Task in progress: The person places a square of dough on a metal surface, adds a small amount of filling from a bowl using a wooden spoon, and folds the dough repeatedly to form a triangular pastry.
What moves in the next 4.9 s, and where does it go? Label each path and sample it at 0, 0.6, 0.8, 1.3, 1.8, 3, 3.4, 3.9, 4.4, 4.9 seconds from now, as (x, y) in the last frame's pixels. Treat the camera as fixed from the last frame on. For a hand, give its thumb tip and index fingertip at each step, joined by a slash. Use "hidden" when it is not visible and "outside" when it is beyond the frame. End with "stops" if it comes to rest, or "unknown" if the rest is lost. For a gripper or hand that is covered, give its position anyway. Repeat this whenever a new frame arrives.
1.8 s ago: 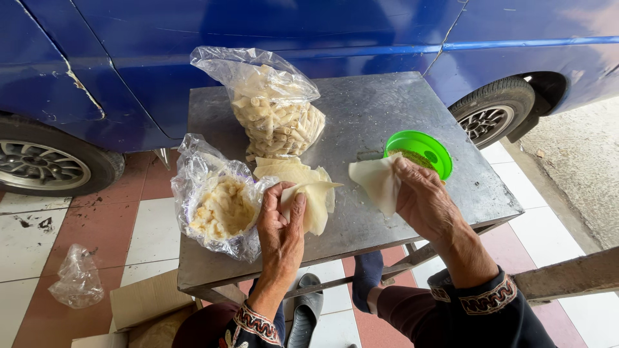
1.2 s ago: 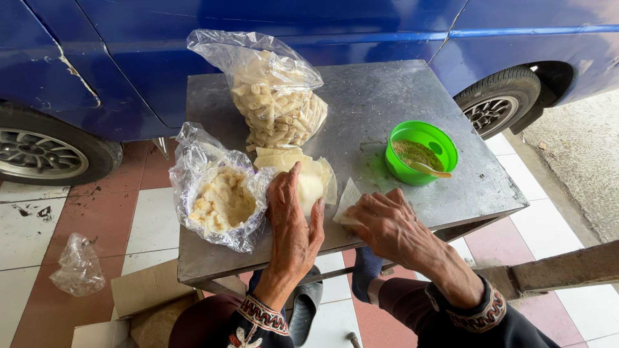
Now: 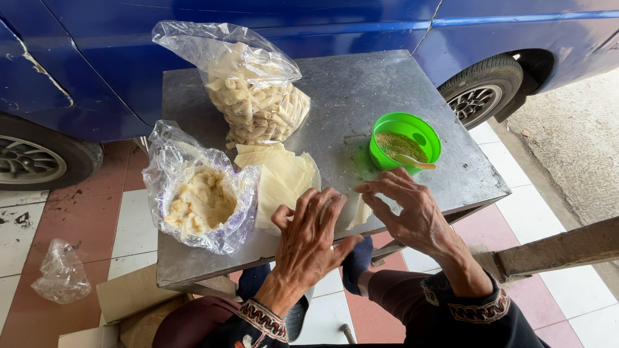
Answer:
thin dough wrapper: (359, 212) (340, 206) (341, 199) (340, 180) (341, 194) (332, 213) stops
left hand: (360, 238)/(341, 198) (333, 208)/(334, 196) (333, 200)/(334, 191) (328, 182)/(328, 171) (324, 207)/(327, 202) (316, 226)/(296, 182) (314, 225)/(305, 210) (311, 225)/(306, 215) (315, 236)/(312, 216) (317, 236)/(314, 215)
right hand: (367, 202)/(360, 189) (364, 199)/(360, 185) (349, 210)/(350, 183) (364, 176)/(366, 168) (360, 207)/(362, 203) (211, 245)/(193, 231) (215, 239)/(195, 219) (247, 232)/(228, 213) (350, 199)/(332, 185) (349, 200)/(324, 184)

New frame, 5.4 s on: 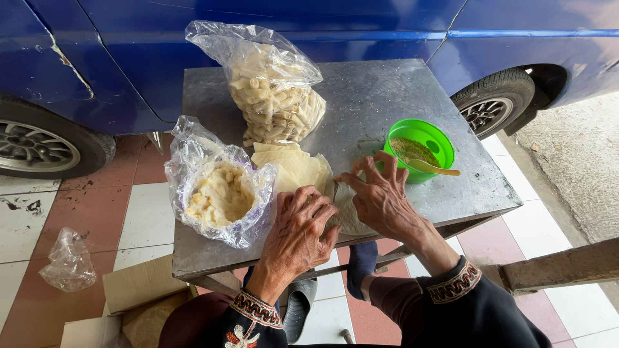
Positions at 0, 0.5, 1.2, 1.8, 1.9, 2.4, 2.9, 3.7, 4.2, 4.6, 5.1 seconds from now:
wooden spoon: (432, 168) (432, 168) (432, 168) (432, 168) (428, 163) (419, 149) (423, 159) (402, 184) (379, 202) (385, 207) (422, 161)
right hand: (363, 197)/(340, 180) (378, 213)/(352, 195) (366, 204)/(339, 187) (448, 168)/(461, 155) (446, 166)/(447, 159) (449, 142)/(437, 147) (455, 148)/(441, 155) (441, 171)/(426, 181) (409, 195)/(398, 194) (414, 209)/(410, 205) (447, 160)/(444, 159)

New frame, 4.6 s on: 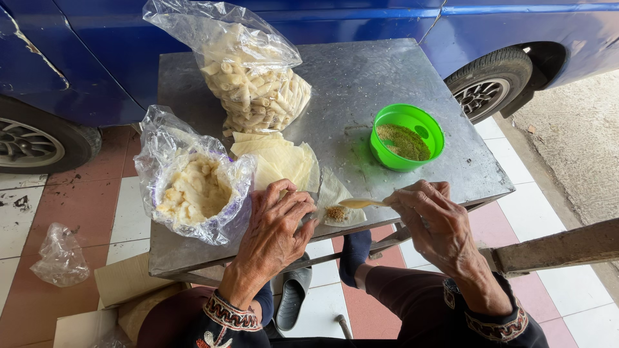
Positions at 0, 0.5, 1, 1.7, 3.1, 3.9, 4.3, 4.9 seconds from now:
wooden spoon: (370, 203) (412, 153) (422, 146) (416, 148) (367, 200) (406, 151) stops
left hand: (313, 226)/(313, 210) (314, 218)/(314, 212) (317, 218)/(317, 209) (318, 217)/(316, 210) (319, 219)/(318, 212) (328, 228)/(320, 211) (324, 221)/(324, 202) (322, 224)/(320, 192)
right hand: (401, 206)/(396, 201) (437, 152)/(434, 151) (462, 143)/(451, 144) (452, 146)/(441, 145) (396, 200)/(393, 193) (407, 183)/(414, 164) (364, 219)/(362, 211) (350, 221)/(345, 211)

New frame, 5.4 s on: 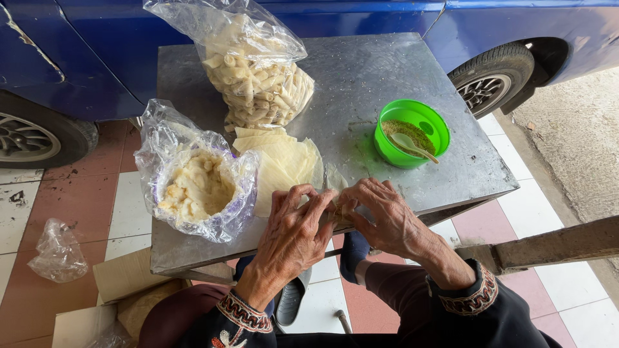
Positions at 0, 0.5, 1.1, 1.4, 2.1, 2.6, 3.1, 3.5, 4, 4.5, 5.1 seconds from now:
thin dough wrapper: (338, 196) (340, 197) (339, 195) (338, 193) (336, 193) (334, 189) (338, 186) stops
left hand: (333, 224)/(334, 189) (332, 213)/(337, 183) (333, 209)/(333, 166) (331, 198)/(332, 160) (333, 207)/(333, 162) (327, 205)/(324, 179) (336, 205)/(336, 192) (335, 202)/(334, 192) (335, 201)/(334, 191) (335, 200)/(335, 185) (336, 198)/(335, 183)
right hand: (345, 214)/(342, 202) (344, 229)/(340, 207) (350, 201)/(345, 193) (346, 195)/(342, 183) (352, 196)/(347, 189) (346, 199)/(343, 193) (345, 199)/(343, 191) (351, 197)/(347, 190) (349, 194)/(345, 185) (352, 195)/(343, 184) (353, 195)/(340, 186)

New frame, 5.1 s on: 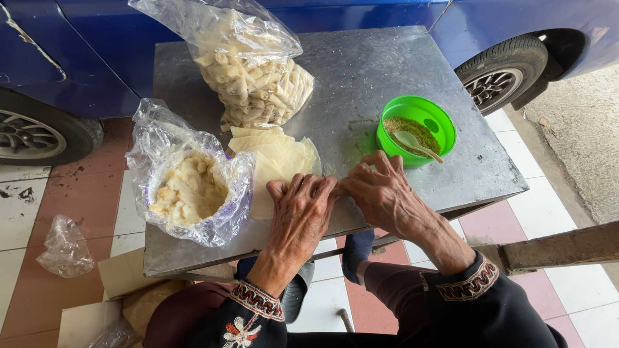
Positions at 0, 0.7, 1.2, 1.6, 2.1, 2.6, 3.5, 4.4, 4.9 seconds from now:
thin dough wrapper: (338, 185) (336, 184) (335, 181) (334, 181) (332, 178) (326, 174) (319, 162) (306, 187) (304, 189)
left hand: (334, 199)/(334, 184) (330, 197)/(328, 182) (329, 192)/(329, 183) (326, 191)/(326, 182) (322, 189)/(322, 181) (318, 192)/(321, 177) (311, 191)/(307, 160) (300, 194)/(303, 179) (304, 201)/(301, 185)
right hand: (352, 196)/(339, 187) (350, 190)/(341, 179) (353, 186)/(338, 176) (348, 183)/(338, 172) (347, 183)/(335, 170) (344, 187)/(328, 170) (333, 168)/(323, 158) (315, 199)/(320, 182) (308, 202)/(309, 182)

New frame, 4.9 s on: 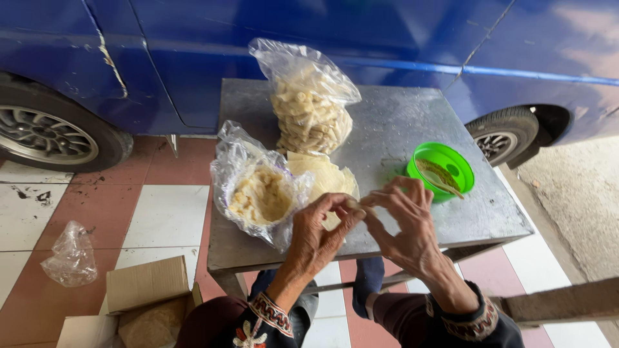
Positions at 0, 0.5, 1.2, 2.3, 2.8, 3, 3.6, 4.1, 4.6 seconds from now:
thin dough wrapper: (360, 206) (301, 50) hidden hidden hidden hidden hidden hidden hidden
bunch of dough wrappers: (329, 185) (329, 185) (329, 185) (339, 193) (348, 201) (348, 207) (339, 195) (341, 187) (341, 187)
thin dough wrapper: hidden hidden hidden (348, 189) (355, 187) (354, 188) (384, 182) (379, 228) (386, 228)
left hand: (361, 216)/(355, 203) (361, 224)/(347, 207) (297, 236)/(324, 189) (342, 214)/(327, 189) (354, 217)/(350, 207) (353, 215)/(350, 207) (340, 200)/(321, 167) (367, 212)/(374, 196) (378, 235)/(376, 214)
right hand: (362, 217)/(367, 200) (309, 42)/(312, 34) (349, 197)/(343, 185) (364, 187)/(356, 185) (372, 200)/(365, 197) (372, 197)/(363, 195) (410, 171)/(395, 172) (402, 200)/(390, 211) (403, 218)/(392, 222)

